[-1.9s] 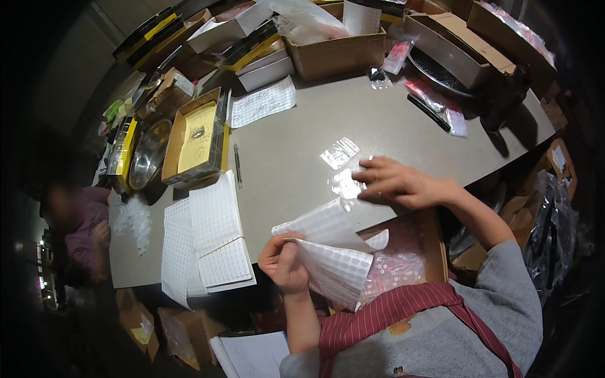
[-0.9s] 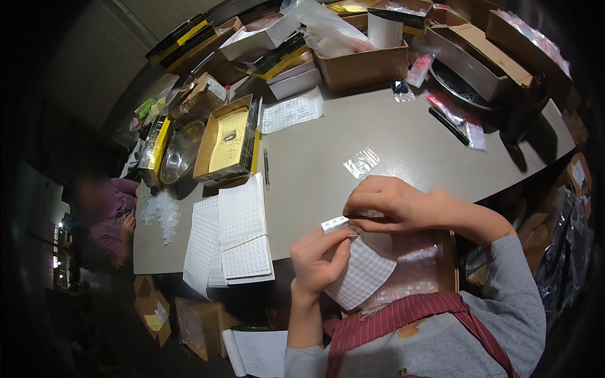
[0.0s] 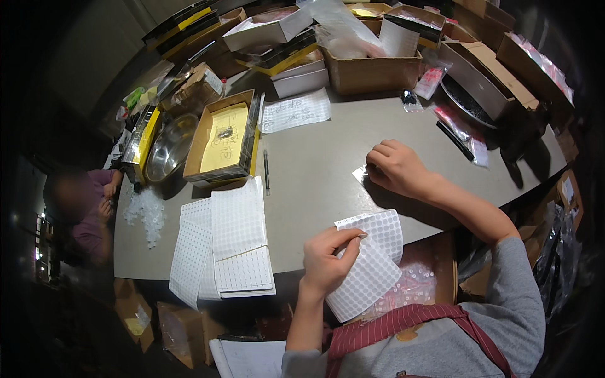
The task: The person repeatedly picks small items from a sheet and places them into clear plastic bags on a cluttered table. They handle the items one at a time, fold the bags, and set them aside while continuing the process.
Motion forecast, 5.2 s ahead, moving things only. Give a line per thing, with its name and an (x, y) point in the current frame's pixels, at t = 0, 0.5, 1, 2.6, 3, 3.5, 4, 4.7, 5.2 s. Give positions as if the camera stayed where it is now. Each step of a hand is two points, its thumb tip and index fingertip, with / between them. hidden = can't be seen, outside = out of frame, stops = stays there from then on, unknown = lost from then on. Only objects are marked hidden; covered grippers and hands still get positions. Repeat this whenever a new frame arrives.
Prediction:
white sheet of round stickers: (364, 281) (363, 278) (363, 262) (360, 275) (360, 273) (361, 274) (369, 284) (371, 294) (349, 294)
white sheet of round stickers: (378, 232) (375, 228) (352, 208) hidden (394, 252) (389, 243) (381, 243) (377, 259) (378, 270)
small clear plastic bags: (363, 174) (370, 174) (377, 174) (377, 174) (377, 174) (377, 174) (375, 175) (389, 203) (385, 204)
left hand: (356, 238)/(360, 232) (356, 239)/(360, 232) (345, 228)/(347, 219) (342, 232)/(344, 225) (345, 234)/(346, 227) (348, 236)/(348, 231) (353, 263)/(357, 253) (346, 283)/(354, 268) (313, 282)/(323, 271)
right hand: (373, 171)/(376, 166) (373, 176)/(375, 172) (380, 219)/(373, 212) (347, 230)/(346, 221) (350, 225)/(349, 217) (354, 217)/(351, 214) (388, 178)/(389, 171) (415, 205)/(405, 202) (406, 194)/(388, 172)

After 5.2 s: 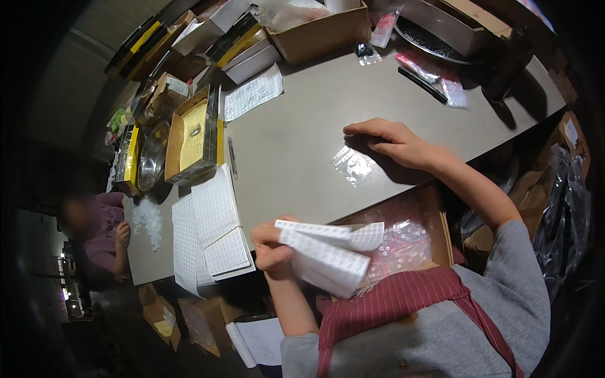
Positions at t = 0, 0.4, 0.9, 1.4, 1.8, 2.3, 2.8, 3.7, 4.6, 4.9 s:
white sheet of round stickers: (326, 262) (264, 275) (291, 197) (307, 173) (301, 169) (323, 169) (288, 151) (272, 129) stops
white sheet of round stickers: (345, 235) (311, 301) (313, 147) (341, 177) (342, 167) (361, 168) (321, 140) (241, 107) stops
pack of red-striped zip bags: (418, 67) (418, 67) (418, 67) (418, 67) (418, 67) (399, 59) (368, 63) (344, 95) (360, 108) (353, 98)
small clear plastic bags: (353, 164) (371, 202) hidden hidden hidden hidden hidden hidden hidden hidden
left hand: (285, 253)/(293, 242) (223, 237)/(234, 233) (251, 156)/(259, 143) (258, 155)/(264, 143) (262, 151)/(260, 138) (285, 148)/(272, 124) (252, 131)/(226, 105) (334, 105)/(337, 100) (349, 108)/(354, 119) (355, 109)/(355, 119)
right hand: (374, 150)/(350, 130) (397, 201)/(364, 202) (413, 134)/(402, 135) (364, 94)/(359, 74) (364, 84)/(354, 68) (405, 69)/(405, 69) (368, 78)/(376, 76) (373, 92)/(378, 94) (355, 107)/(368, 117) (366, 91)/(370, 85)

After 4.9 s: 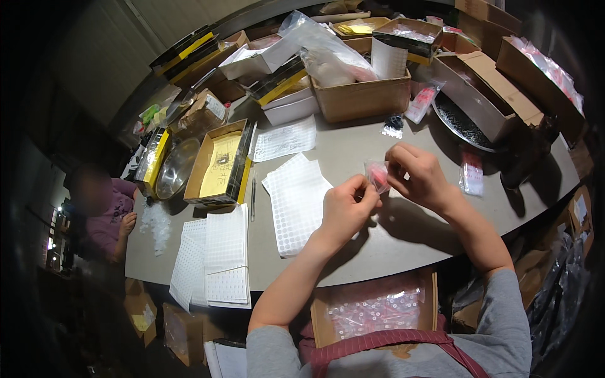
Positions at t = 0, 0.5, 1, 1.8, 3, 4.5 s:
white sheet of round stickers: (298, 206) (298, 206) (298, 206) (298, 206) (298, 206) (289, 246)
pack of red-striped zip bags: (377, 179) (354, 182) (359, 188) (354, 182) (323, 152) (323, 152)
left hand: (376, 186)/(374, 195) (316, 159)/(359, 165) (343, 163)/(374, 182) (334, 154)/(363, 170) (368, 188)/(364, 183) (274, 246)/(262, 213)
right hand: (390, 169)/(395, 165) (385, 191)/(371, 176) (377, 195)/(363, 180) (376, 180)/(376, 171) (380, 181)/(366, 168) (367, 193)/(356, 159)

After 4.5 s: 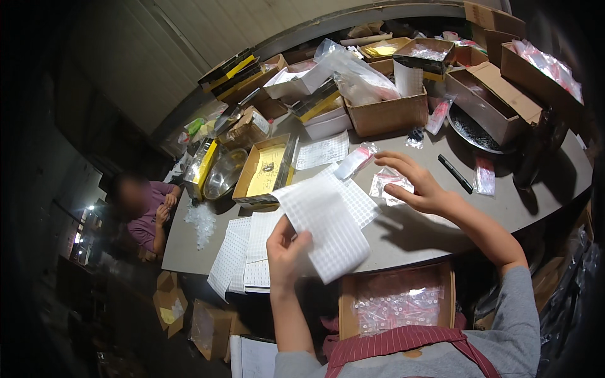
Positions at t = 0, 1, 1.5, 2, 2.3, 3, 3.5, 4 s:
white sheet of round stickers: (323, 225) (379, 254) (341, 273) (312, 285) (318, 273) (400, 250) (391, 255) (405, 251)
white sheet of round stickers: (354, 198) (354, 198) (325, 208) (343, 253) (355, 257) (374, 220) (375, 202) (383, 197)
left hand: (311, 234)/(302, 208) (365, 242)/(362, 220) (315, 261)/(321, 251) (285, 271)/(288, 259) (300, 258)/(301, 245) (382, 224)/(388, 224) (387, 236)/(391, 241) (399, 232)/(397, 243)
right hand: (388, 191)/(378, 164) (392, 248)/(389, 224) (361, 251)/(352, 234) (348, 228)/(342, 211) (372, 238)/(368, 222) (411, 242)/(410, 228) (404, 238)/(400, 224) (416, 198)/(418, 195)

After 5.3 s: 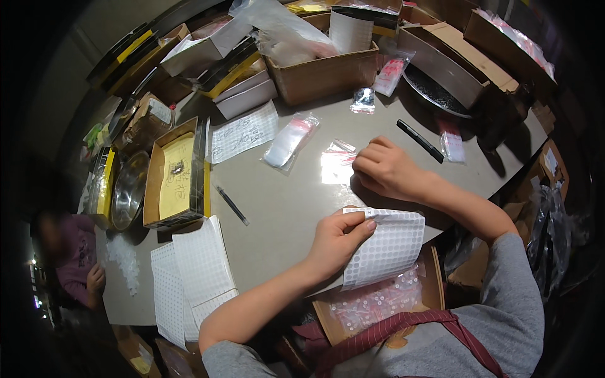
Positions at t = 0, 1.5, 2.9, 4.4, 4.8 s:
bunch of small clear zip bags: (342, 164) (354, 167) (361, 167) (361, 167) (339, 163)
left hand: (372, 227)/(361, 237) (372, 227)/(365, 236) (373, 235)/(379, 224) stops
right hand: (364, 177)/(362, 170) (400, 186)/(389, 177) (394, 204)/(390, 195) (397, 212)/(397, 206) (360, 178)/(353, 168)

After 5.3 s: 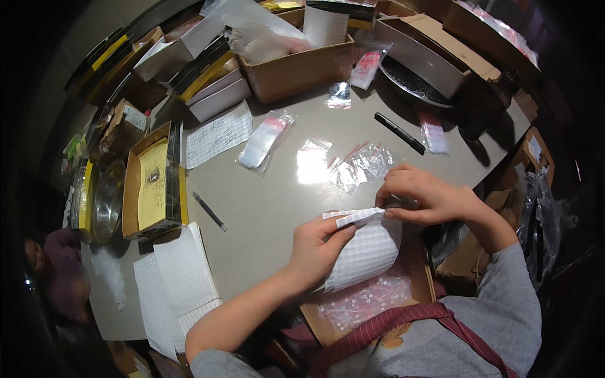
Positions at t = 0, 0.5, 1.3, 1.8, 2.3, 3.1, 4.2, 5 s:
bunch of small clear zip bags: (342, 164) (342, 164) (322, 160) (346, 163) (346, 163) (312, 155) (345, 165) (333, 164)
right hand: (391, 217)/(384, 203) (390, 212)/(389, 205) (352, 176)/(341, 171) (392, 219)/(389, 208) (397, 216)/(392, 208) (325, 173)/(322, 167) (395, 201)/(395, 195) (317, 153)/(317, 146)

